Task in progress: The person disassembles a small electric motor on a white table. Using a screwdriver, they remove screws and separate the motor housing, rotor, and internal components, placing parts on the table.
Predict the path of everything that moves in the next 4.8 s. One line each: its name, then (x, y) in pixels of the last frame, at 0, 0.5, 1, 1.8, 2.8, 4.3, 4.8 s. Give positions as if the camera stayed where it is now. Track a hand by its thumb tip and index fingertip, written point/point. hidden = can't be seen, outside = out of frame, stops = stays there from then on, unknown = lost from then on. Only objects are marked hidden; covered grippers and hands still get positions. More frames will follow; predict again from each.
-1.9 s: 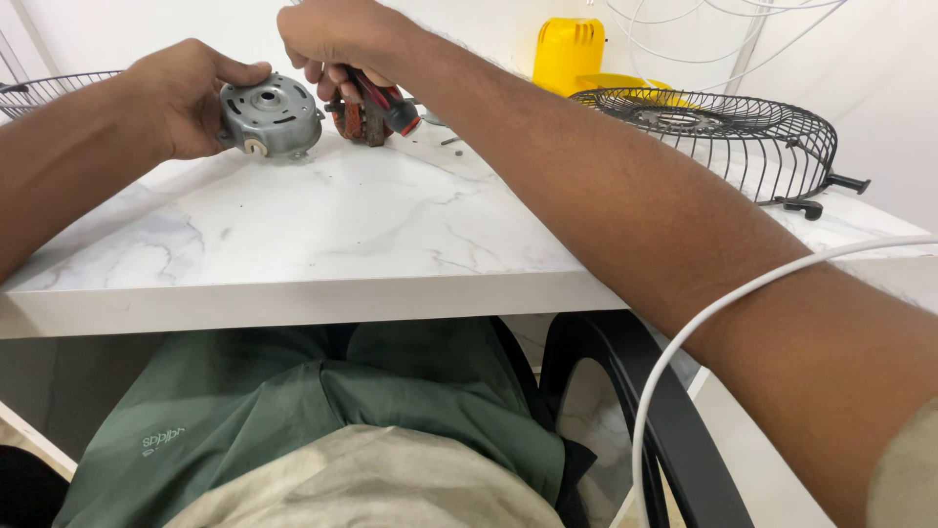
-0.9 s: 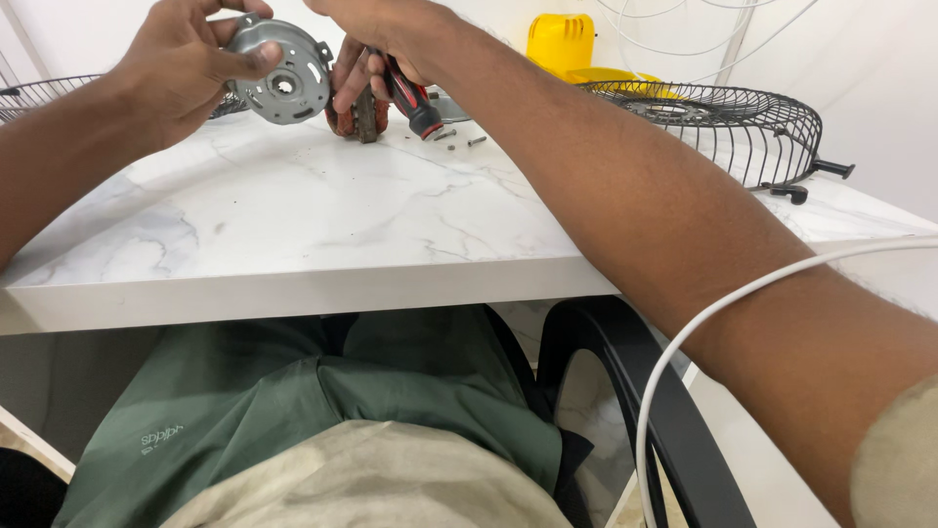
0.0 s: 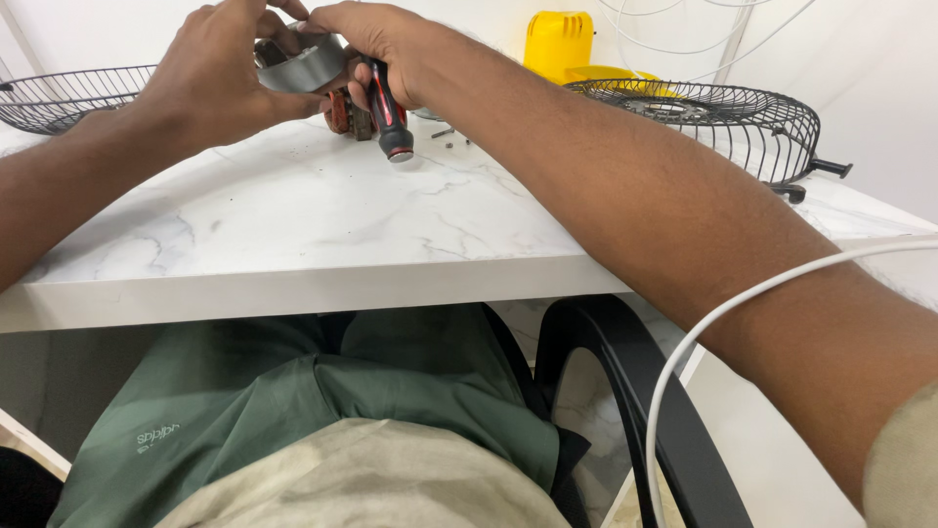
silver metal motor housing cover: (303, 62) (307, 44) (241, 73) (274, 106) hidden (248, 142) (248, 142)
red and black screwdriver: (387, 111) (396, 104) (416, 107) (441, 92) (420, 101) (446, 132) (473, 132)
stator with copper windings: (352, 114) (352, 114) (352, 114) (352, 114) (347, 112) (320, 122) (294, 125)
metal rotor with shaft: (349, 101) (349, 101) (349, 101) (349, 101) (345, 112) (333, 118) (361, 128)
left hand: (314, 109)/(293, 18) (311, 90)/(264, 8) (262, 114)/(214, 87) (286, 123)/(264, 75) (312, 149)/(306, 94) (322, 146)/(308, 87) (297, 147)/(282, 88)
right hand: (304, 20)/(325, 63) (322, 13)/(351, 55) (324, 11)/(343, 72) (426, 29)/(431, 49) (359, 60)/(391, 65) (376, 121)/(382, 120) (399, 111)/(409, 117)

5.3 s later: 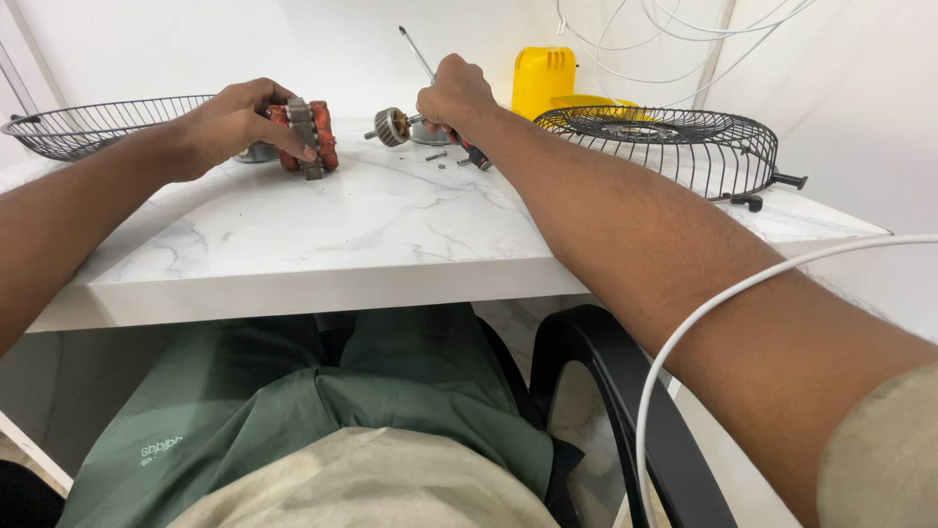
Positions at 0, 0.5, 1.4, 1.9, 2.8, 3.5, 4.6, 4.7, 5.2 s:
red and black screwdriver: (465, 142) (465, 145) (473, 134) (460, 134) (473, 136) (442, 150) (456, 146) stops
stator with copper windings: (305, 138) (313, 133) (337, 134) stops
metal rotor with shaft: (391, 126) (383, 133) (378, 126) (347, 131) (322, 115) (323, 125) (321, 119) (324, 123) (302, 136)
small brown shaft washers: (391, 134) (401, 130) (394, 122) (367, 127) (345, 113) hidden (368, 144) (371, 140) hidden
left hand: (302, 158)/(294, 112) (326, 157)/(289, 98) (365, 142)/(340, 86) (365, 157)/(343, 143) (347, 151)/(329, 101) (342, 165)/(326, 82) (331, 150)/(334, 100) (341, 158)/(331, 115) (315, 128)/(305, 154)
right hand: (426, 104)/(435, 110) (413, 126)/(427, 131) (413, 111)/(418, 122) (380, 113)/(391, 121) (385, 90)/(409, 117) (343, 127)/(348, 119) (364, 142)/(368, 131) (373, 144)/(375, 136) (381, 144)/(381, 132)

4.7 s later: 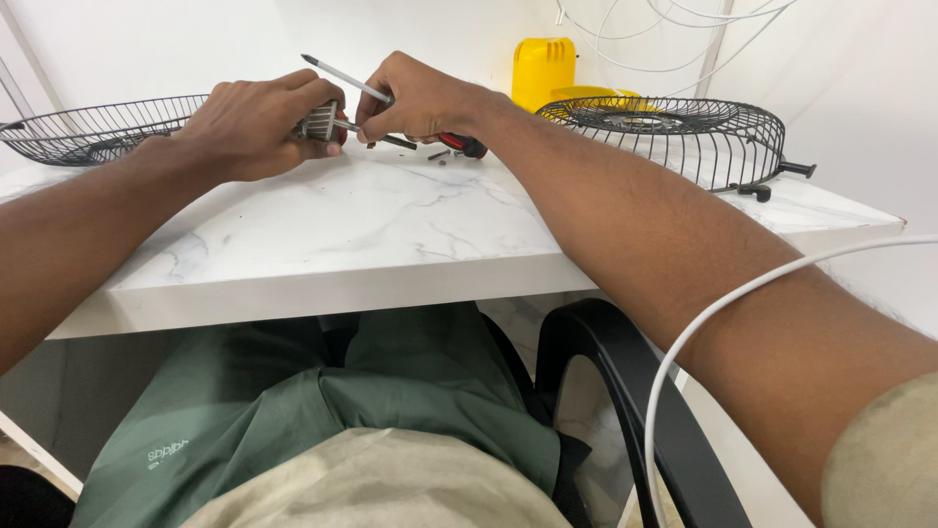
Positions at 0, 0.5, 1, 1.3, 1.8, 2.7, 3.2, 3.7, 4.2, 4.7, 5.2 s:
red and black screwdriver: (454, 141) (455, 137) (463, 139) (486, 136) (458, 144) (422, 114) (423, 125) (452, 144) (413, 96) (403, 123) (423, 129)
metal rotor with shaft: (318, 120) (296, 134) (290, 123) (266, 135) (294, 116) (326, 107) (315, 119) (324, 108) (363, 62) (367, 124) (373, 130)
small brown shaft washers: (366, 136) hidden hidden hidden (420, 147) stops
left hand: (337, 155)/(325, 112) (309, 126)/(301, 152) (307, 156)/(299, 130) (282, 138)/(272, 157) (308, 161)/(302, 107) (332, 125)/(302, 142) (308, 89)/(303, 156) (294, 86)/(296, 91) (285, 86)/(278, 103) (304, 107)/(291, 121) (298, 121)/(290, 120)
right hand: (368, 141)/(371, 132) (376, 141)/(377, 128) (379, 137)/(384, 131) (405, 139)/(413, 118) (361, 121)/(383, 130) (371, 111)/(371, 122) (350, 132)/(363, 137) (356, 126)/(373, 137) (372, 82)/(390, 86) (379, 128)/(393, 129) (392, 143)/(403, 124)

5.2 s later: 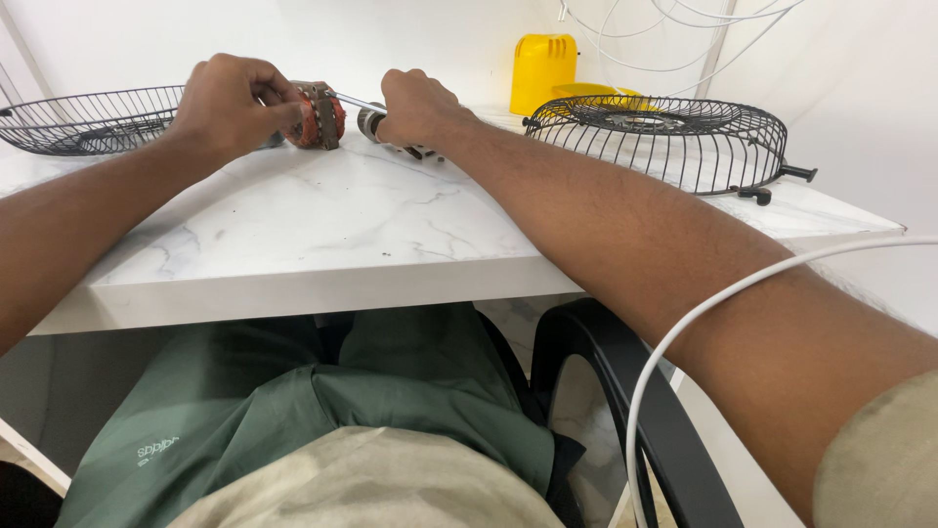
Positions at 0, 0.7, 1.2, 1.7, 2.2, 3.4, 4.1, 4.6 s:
red and black screwdriver: (425, 123) (464, 113) (463, 137) (482, 140) (482, 140) (481, 136) (381, 84) (361, 65)
stator with copper windings: (315, 116) (315, 116) (315, 116) (315, 116) (308, 116) (317, 122) (310, 129) (307, 133)
left hand: (295, 113)/(287, 111) (265, 105)/(270, 80) (307, 99)/(295, 100) (273, 126)/(277, 75) (254, 120)/(271, 87) (298, 103)/(284, 94) (306, 89)/(280, 65) (304, 137)/(301, 89)
right hand: (391, 137)/(402, 118) (432, 92)/(432, 87) (445, 110)/(435, 104) (382, 113)/(378, 114) (338, 120)/(327, 102) (464, 133)/(461, 123) (368, 39)/(376, 48) (366, 20)/(369, 23)

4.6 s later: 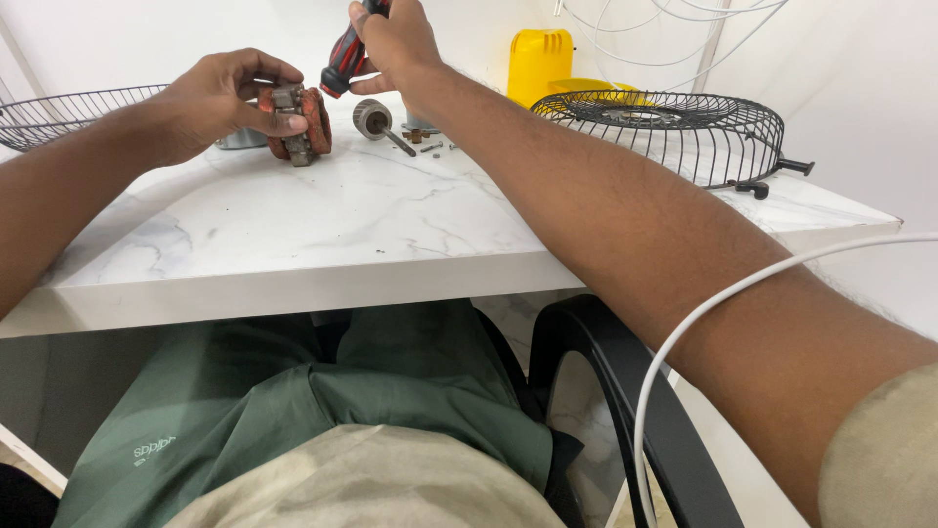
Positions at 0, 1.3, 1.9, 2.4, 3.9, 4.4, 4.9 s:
red and black screwdriver: (347, 53) (336, 27) (322, 43) (324, 33) (345, 60) (336, 74) (308, 56)
stator with copper windings: (296, 125) (299, 125) (303, 122) (306, 121) (291, 126) (293, 114) (323, 128)
left hand: (297, 132)/(294, 83) (306, 136)/(308, 92) (309, 137)/(312, 91) (314, 138)/(315, 90) (288, 145)/(287, 96) (291, 143)/(272, 86) (321, 147)/(301, 99)
right hand: (358, 13)/(361, 16) outside (316, 9)/(323, 19) outside/(329, 28) (346, 31)/(356, 22) (343, 41)/(354, 47) (291, 15)/(302, 22)

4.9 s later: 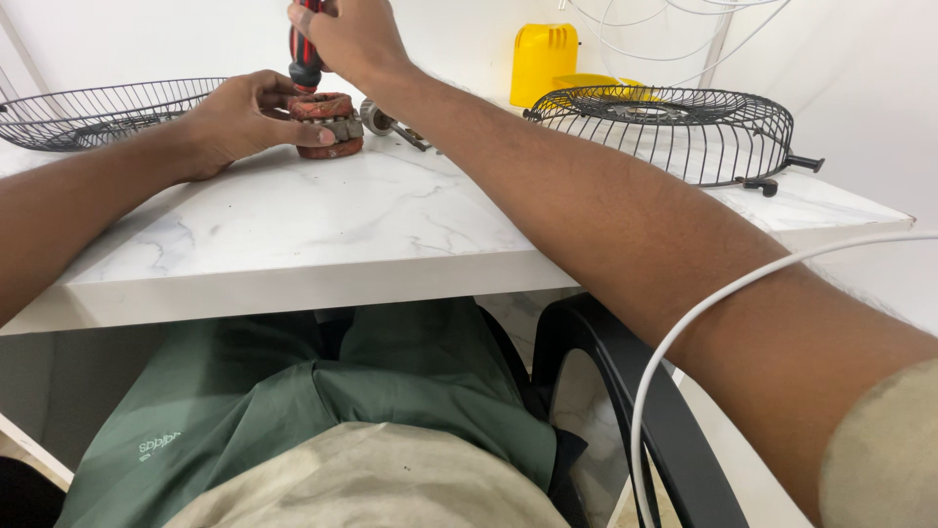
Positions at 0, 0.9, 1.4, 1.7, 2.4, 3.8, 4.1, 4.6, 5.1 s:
red and black screwdriver: (305, 48) (272, 49) (268, 40) (271, 41) (267, 42) (325, 35) (334, 33) (360, 28) (356, 27)
stator with copper windings: (325, 125) (325, 126) (329, 125) (329, 124) (332, 125) (311, 110) stops
left hand: (324, 143)/(304, 95) (331, 145)/(311, 117) (332, 143)/(311, 123) (333, 142)/(311, 120) (335, 146)/(308, 118) (317, 110)/(271, 41) (330, 116)/(285, 69) (333, 125)/(305, 79) (329, 123)/(300, 79)
right hand: (293, 10)/(304, 17) (255, 25)/(268, 10) (260, 15)/(269, 20) (263, 17)/(270, 26) (265, 45)/(263, 26) outside/(324, 20) outside/(340, 8) outside outside/(373, 1)

